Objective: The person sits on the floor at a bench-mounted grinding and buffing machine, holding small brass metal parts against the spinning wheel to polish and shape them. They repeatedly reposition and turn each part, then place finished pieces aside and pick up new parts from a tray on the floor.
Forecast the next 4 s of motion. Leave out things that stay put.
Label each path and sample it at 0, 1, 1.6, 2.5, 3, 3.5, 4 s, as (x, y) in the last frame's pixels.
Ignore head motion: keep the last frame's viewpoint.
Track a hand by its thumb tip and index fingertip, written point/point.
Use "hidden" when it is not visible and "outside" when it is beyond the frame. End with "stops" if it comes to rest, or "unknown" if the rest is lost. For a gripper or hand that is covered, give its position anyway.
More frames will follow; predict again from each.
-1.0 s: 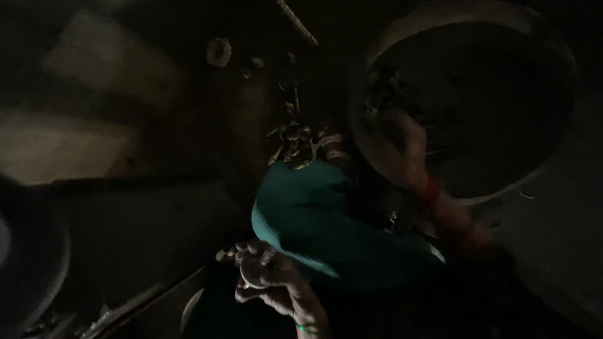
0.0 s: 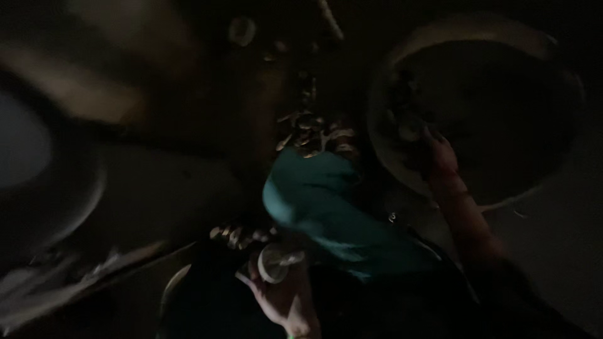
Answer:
metal spindle holder with round head: (277, 263) (287, 264) (226, 180) (165, 147) (160, 133) (169, 124) (159, 122)
round silver cast metal part: (410, 129) (303, 260) (256, 167) (192, 133) (189, 119) (197, 111) (192, 111)
left hand: (243, 279)/(254, 244) (252, 271)/(260, 222) (198, 243)/(149, 221) (169, 161)/(130, 154) (168, 141)/(137, 137) (162, 144)/(136, 139) (162, 132)/(141, 129)
right hand: (412, 135)/(418, 117) (333, 260)/(320, 243) (289, 167)/(283, 142) (223, 144)/(206, 112) (213, 132)/(198, 110) (226, 93)/(239, 102) (208, 84)/(224, 100)

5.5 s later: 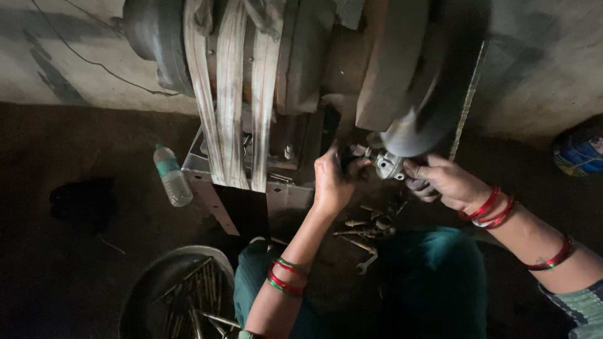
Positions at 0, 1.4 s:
right hand: (411, 166)/(407, 175) (407, 175)/(396, 166)

